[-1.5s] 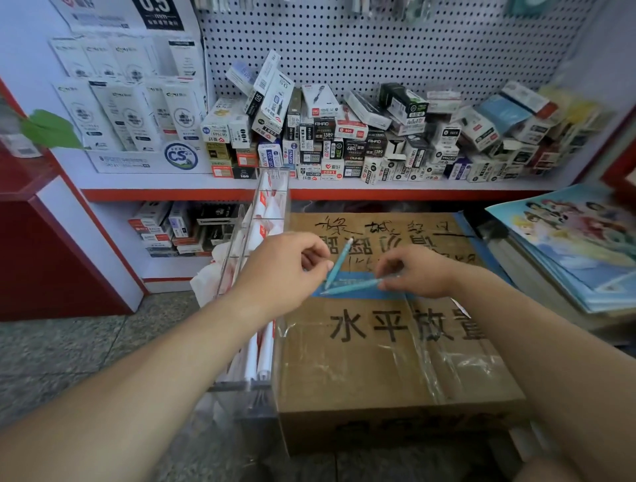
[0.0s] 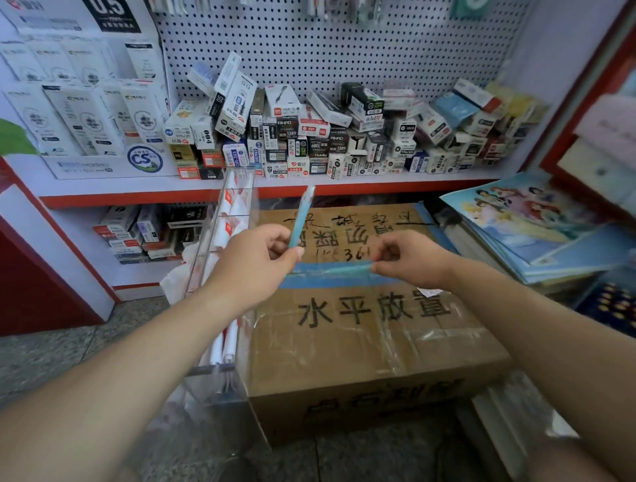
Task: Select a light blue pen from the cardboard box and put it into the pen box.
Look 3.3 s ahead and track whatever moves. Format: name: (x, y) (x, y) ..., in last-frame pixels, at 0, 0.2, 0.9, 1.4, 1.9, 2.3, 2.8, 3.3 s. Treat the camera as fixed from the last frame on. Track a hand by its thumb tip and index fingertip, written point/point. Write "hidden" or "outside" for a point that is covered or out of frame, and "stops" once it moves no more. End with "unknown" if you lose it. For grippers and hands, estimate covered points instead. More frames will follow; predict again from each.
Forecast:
light blue pen: (300, 220) (351, 225) outside outside outside outside outside outside
light blue pen: (351, 269) (400, 262) outside outside outside outside stops
left hand: (302, 248)/(301, 252) (351, 256)/(351, 259) outside outside outside outside outside outside
right hand: (369, 269)/(374, 266) (418, 263)/(424, 263) outside outside outside outside outside outside

